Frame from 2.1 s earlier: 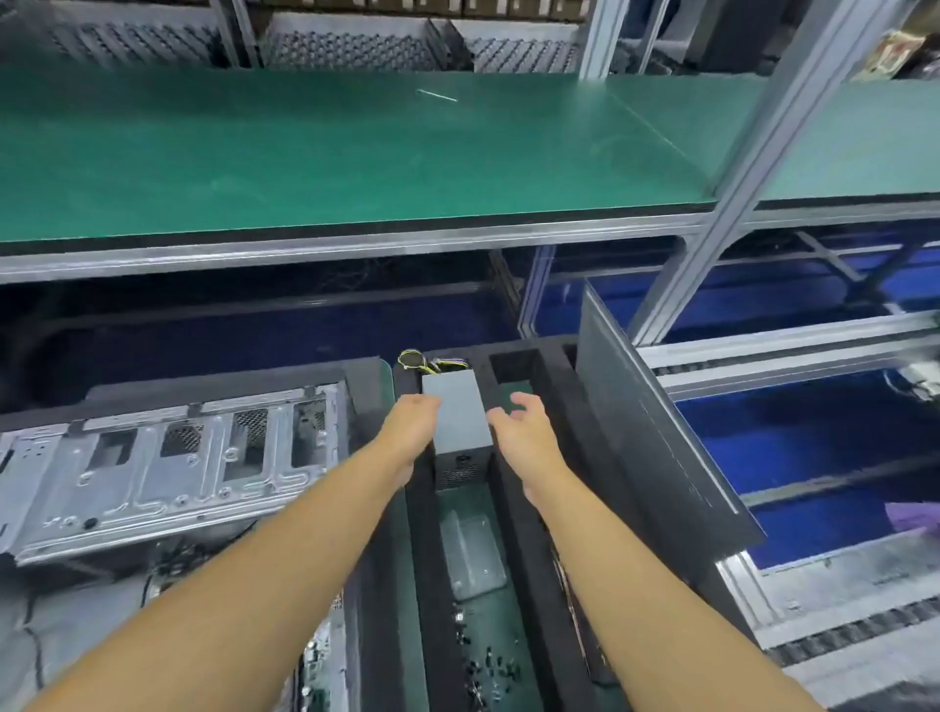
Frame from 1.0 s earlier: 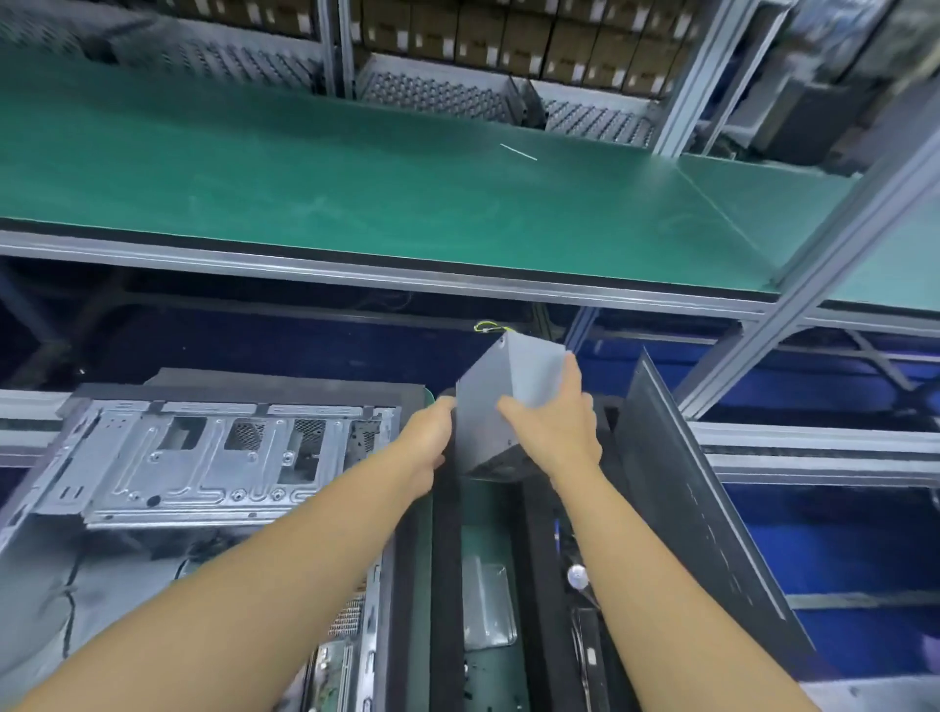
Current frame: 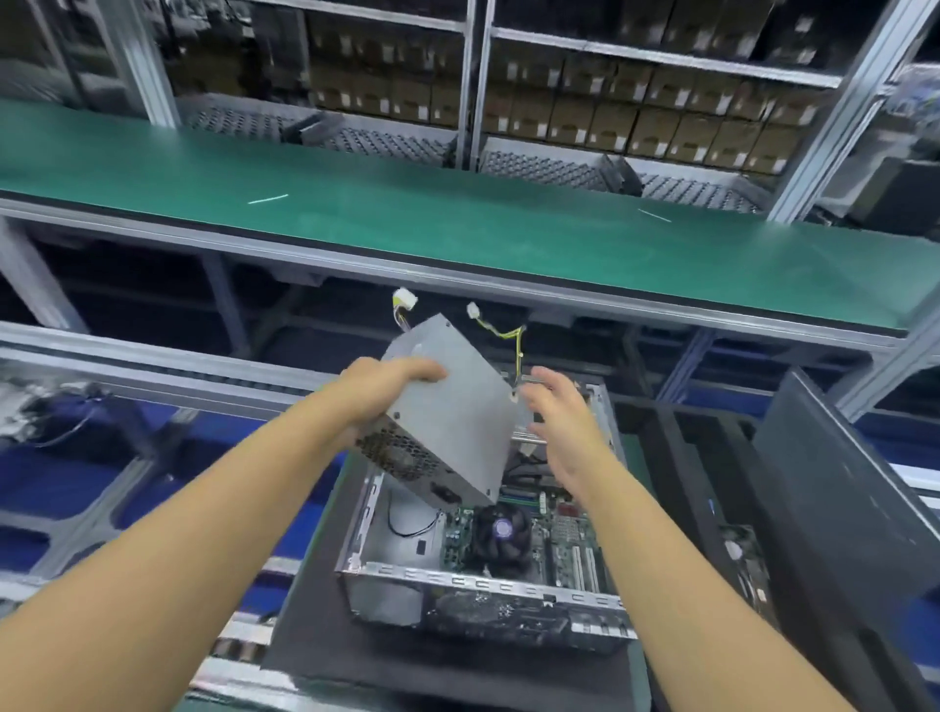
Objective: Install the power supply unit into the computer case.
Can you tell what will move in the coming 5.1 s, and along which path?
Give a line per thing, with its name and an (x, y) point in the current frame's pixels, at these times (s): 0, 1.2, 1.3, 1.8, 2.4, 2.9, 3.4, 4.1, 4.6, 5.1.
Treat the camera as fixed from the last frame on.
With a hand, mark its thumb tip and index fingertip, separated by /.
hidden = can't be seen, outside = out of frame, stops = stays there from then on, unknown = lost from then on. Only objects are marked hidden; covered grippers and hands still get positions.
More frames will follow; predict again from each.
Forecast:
grey metal power supply unit: (441, 414) (433, 462) (431, 466) (416, 500) (418, 497) (414, 497) (404, 502) (408, 498) (404, 504) (398, 499)
left hand: (443, 373)/(418, 385) (459, 485)/(401, 477) (455, 487)/(400, 479) (395, 551)/(400, 485) (371, 548)/(398, 503) (367, 559)/(398, 498) (370, 656)/(375, 642) (417, 556)/(410, 560) unknown
right hand: (512, 392)/(519, 370) (435, 467)/(443, 445) (432, 471)/(439, 449) (427, 474)/(425, 442) (413, 490)/(428, 452) (418, 478)/(423, 448) (418, 564)/(395, 459) (416, 553)/(395, 463) (420, 557)/(390, 466) (394, 554)/(391, 445)

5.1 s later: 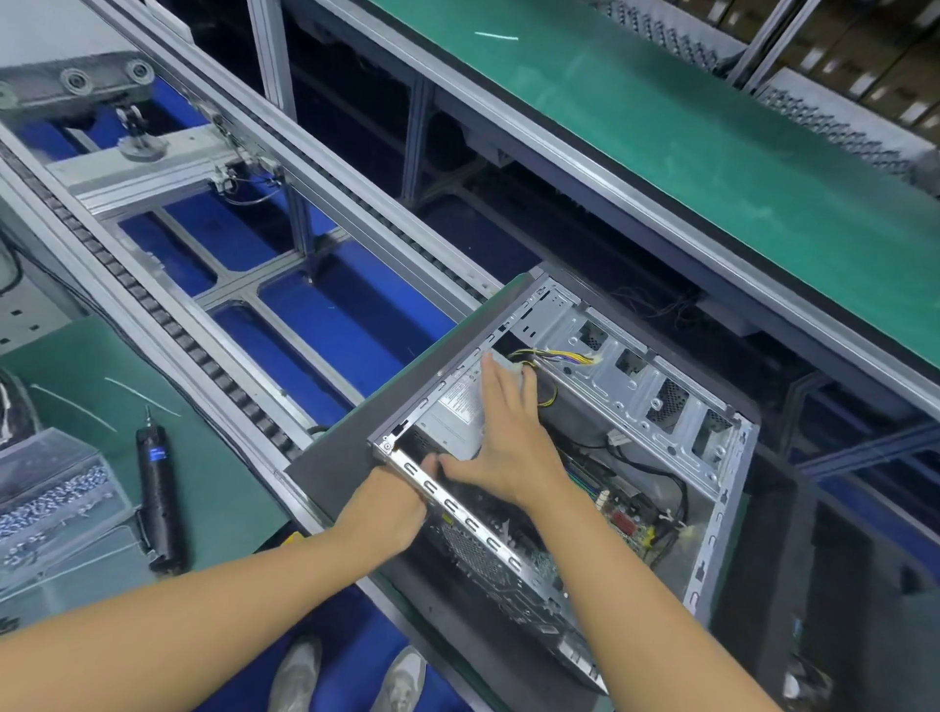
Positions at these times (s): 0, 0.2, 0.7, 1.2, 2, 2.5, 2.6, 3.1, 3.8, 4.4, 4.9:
grey metal power supply unit: (461, 411) (471, 409) (470, 406) (470, 406) (458, 421) (460, 424) (459, 424) (456, 428) stops
left hand: (421, 472)/(436, 466) (435, 459)/(433, 483) (433, 446)/(438, 455) (420, 456)/(425, 487) (395, 448)/(364, 456) (448, 432)/(429, 449) (447, 433)/(435, 446) (448, 443)/(429, 459) (431, 457)/(421, 493) (360, 449)/(373, 475) (437, 468)/(398, 469)
right hand: (428, 460)/(482, 355) (472, 421)/(506, 355) (476, 395)/(500, 376) (484, 404)/(494, 393) (474, 406)/(466, 387) (470, 398)/(464, 381) (471, 396)/(465, 378) (471, 398)/(463, 375) (472, 395)/(456, 399) (480, 392)/(459, 405) (481, 389)/(459, 403)

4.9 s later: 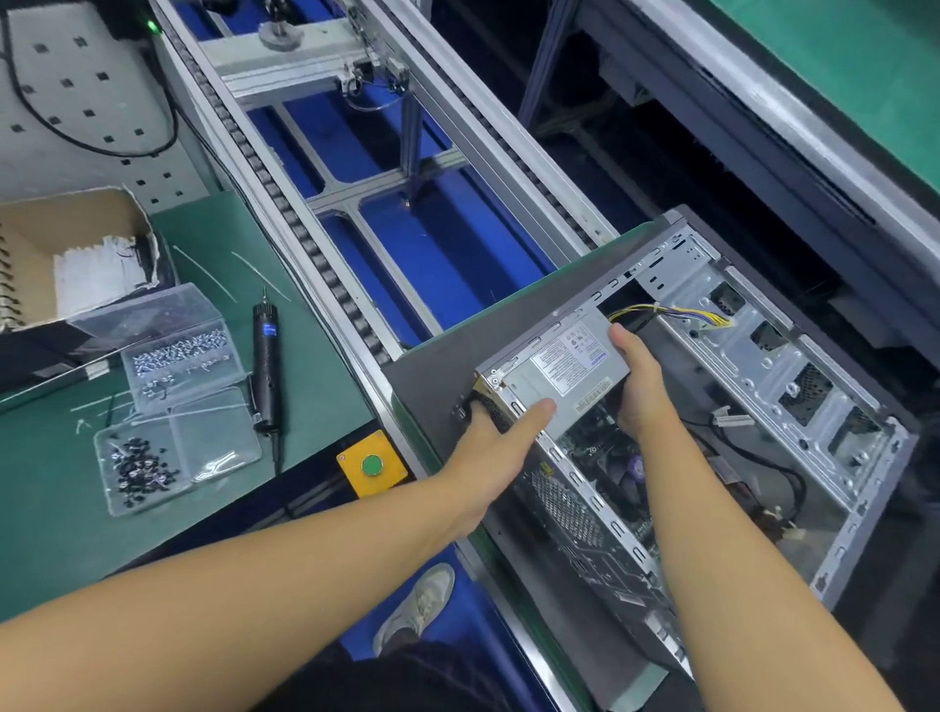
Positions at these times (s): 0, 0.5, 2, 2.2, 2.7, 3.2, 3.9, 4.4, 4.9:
grey metal power supply unit: (567, 368) (563, 378) (573, 365) (561, 380) (563, 384) (562, 380) (571, 336) (538, 357) (536, 359)
left hand: (553, 395)/(495, 393) (550, 404)/(503, 406) (539, 501)/(514, 425) (534, 515)/(502, 424) (479, 400)/(451, 385) (486, 392)/(454, 376) (548, 359)/(511, 367) (465, 386)/(470, 404) (475, 369)/(472, 386)
right hand: (603, 329)/(572, 341) (601, 334)/(570, 345) (609, 327)/(585, 333) (600, 338)/(574, 344) (603, 341)/(575, 349) (601, 338)/(569, 345) (624, 298)/(592, 306) (598, 316)/(563, 322) (595, 317)/(569, 305)

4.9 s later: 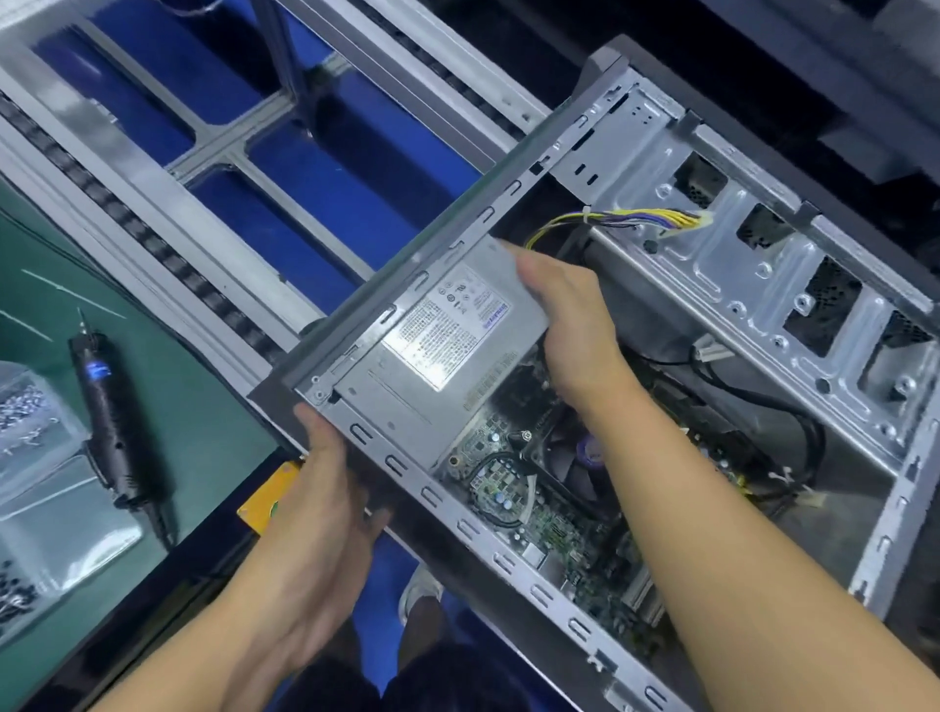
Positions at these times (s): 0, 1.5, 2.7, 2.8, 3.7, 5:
grey metal power supply unit: (441, 345) (494, 343) (475, 357) (477, 357) (466, 345) (473, 316)
left hand: (339, 397)/(372, 393) (396, 453)/(377, 441) (313, 481)/(328, 427) (290, 468)/(330, 419) (300, 428)/(385, 429) (344, 385)/(377, 364)
right hand: (514, 260)/(470, 250) (529, 275)/(489, 288) (508, 270)/(462, 301) (500, 268)/(455, 303) (453, 269)/(463, 295) (491, 245)/(478, 274)

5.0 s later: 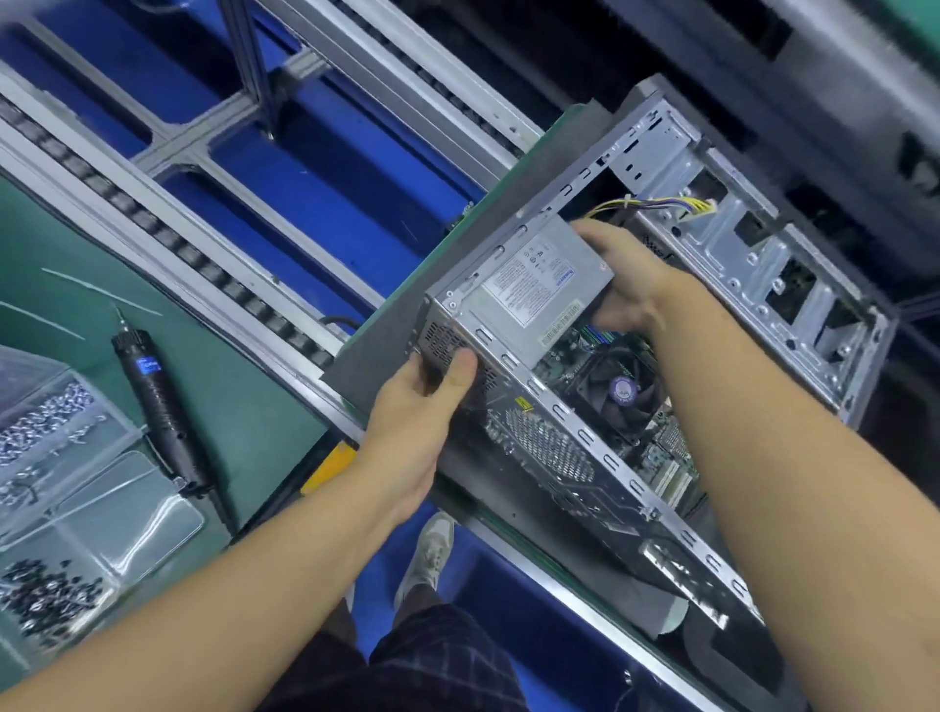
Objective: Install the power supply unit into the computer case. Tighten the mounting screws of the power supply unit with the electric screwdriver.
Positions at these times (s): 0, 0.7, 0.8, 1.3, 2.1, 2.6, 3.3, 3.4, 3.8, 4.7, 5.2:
grey metal power supply unit: (529, 294) (532, 314) stops
black electric screwdriver: (162, 408) (162, 408) (162, 408) hidden hidden hidden hidden hidden hidden (140, 407) (171, 404)
small silver screw: hidden hidden hidden hidden hidden hidden (877, 556) outside outside hidden hidden
left hand: (470, 342)/(463, 333) (424, 312)/(437, 372) (421, 303)/(437, 376) (599, 412)/(629, 310) outside/(885, 548) (919, 563)/(851, 562) outside outside outside (57, 241)/(59, 257) outside/(14, 306)
right hand: (544, 235)/(533, 259) (628, 265)/(623, 268) (616, 268)/(609, 273) (538, 440)/(571, 414) (888, 592)/(863, 579) (786, 604)/(735, 587) (874, 558)/(879, 551) outside outside/(938, 551) (114, 454)/(192, 420) (153, 449)/(187, 433)

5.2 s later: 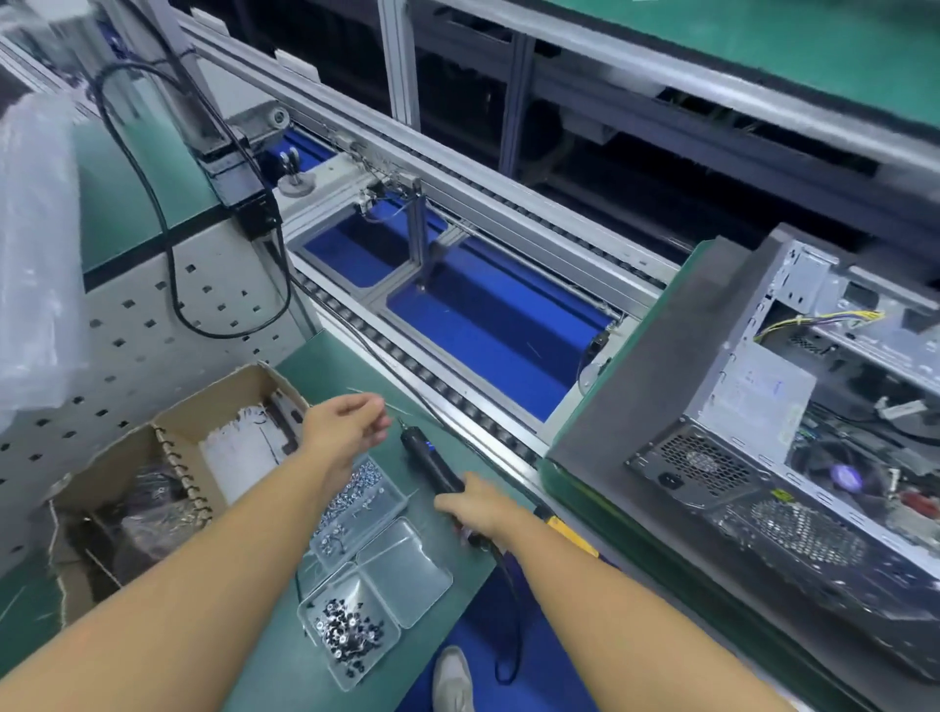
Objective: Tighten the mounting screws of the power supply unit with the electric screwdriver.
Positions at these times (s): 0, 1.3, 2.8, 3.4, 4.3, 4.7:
black electric screwdriver: (441, 477) (601, 551) (747, 655) (734, 644) (715, 636) (717, 636)
small silver screw: hidden (553, 440) (801, 504) (790, 493) (799, 499) (801, 500)
left hand: (377, 406)/(377, 406) (561, 423)/(567, 432) (724, 477)/(800, 432) (749, 471)/(806, 445) stops
right hand: (436, 510)/(448, 501) (594, 584)/(603, 573) (712, 669)/(726, 636) (694, 646)/(712, 616) (677, 615)/(686, 611) (678, 615)/(687, 617)

